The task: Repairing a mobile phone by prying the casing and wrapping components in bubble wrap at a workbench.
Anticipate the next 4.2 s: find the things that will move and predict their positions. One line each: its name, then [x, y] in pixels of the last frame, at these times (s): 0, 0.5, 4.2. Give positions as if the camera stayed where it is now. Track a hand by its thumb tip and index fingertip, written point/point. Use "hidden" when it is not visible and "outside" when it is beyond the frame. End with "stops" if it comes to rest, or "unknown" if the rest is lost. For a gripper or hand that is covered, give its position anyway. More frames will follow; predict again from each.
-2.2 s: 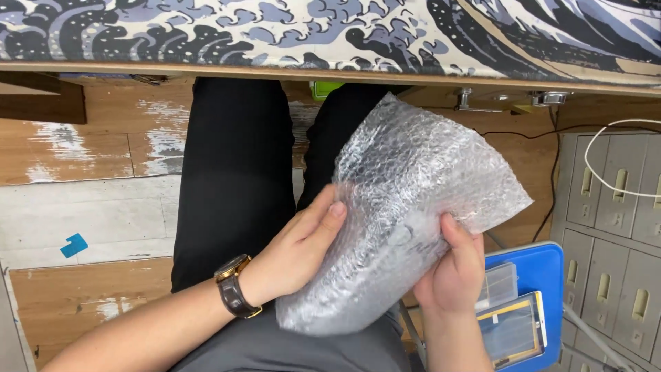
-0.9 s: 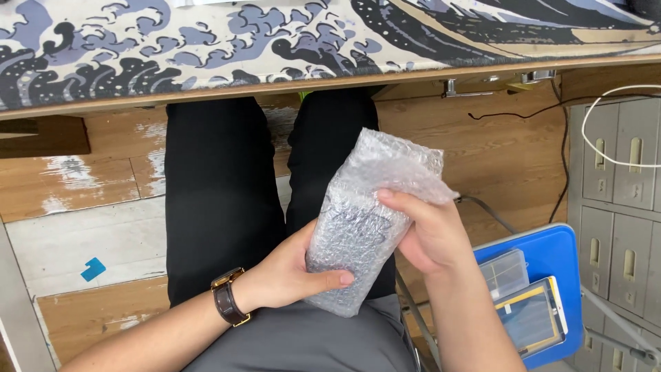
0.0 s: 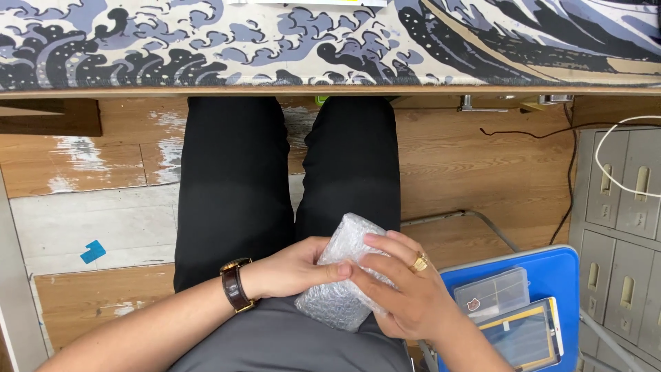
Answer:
bubble-wrapped phone package: [343, 274] [336, 243] [245, 230]
left hand: [349, 270]/[362, 269] [326, 265]/[339, 221] [237, 256]/[226, 240]
right hand: [377, 294]/[350, 274] [400, 362]/[423, 239] [351, 250]/[319, 147]

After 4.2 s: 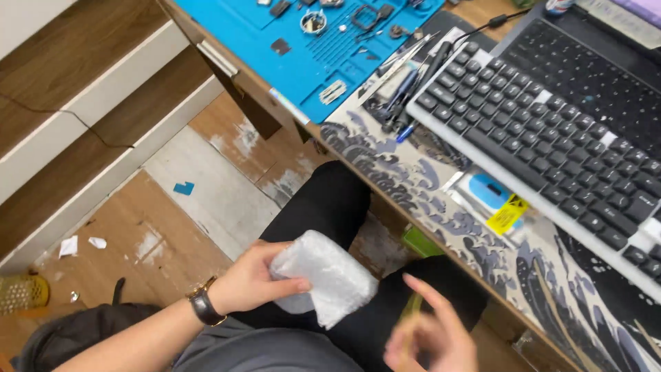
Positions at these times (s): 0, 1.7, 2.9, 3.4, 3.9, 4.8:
bubble-wrapped phone package: [325, 276] hidden hidden hidden [337, 330] [312, 317]
yellow rubber band: [410, 315] hidden hidden outside outside [309, 324]
right hand: [380, 348]/[408, 275] outside unknown

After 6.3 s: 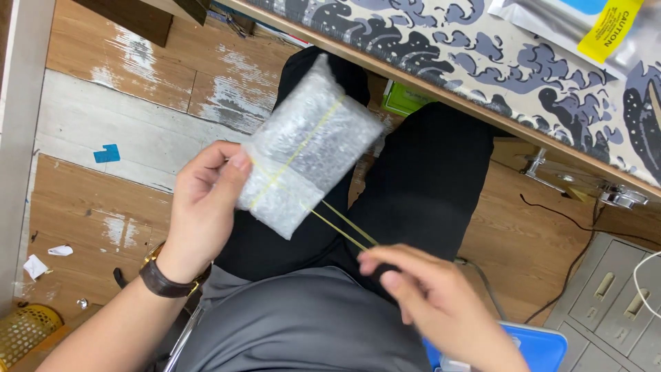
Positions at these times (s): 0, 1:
bubble-wrapped phone package: [307, 150] [384, 219]
yellow rubber band: [315, 210] [378, 238]
left hand: [247, 160]/[255, 167] [368, 237]/[365, 218]
right hand: [385, 277]/[364, 256] [399, 250]/[404, 256]

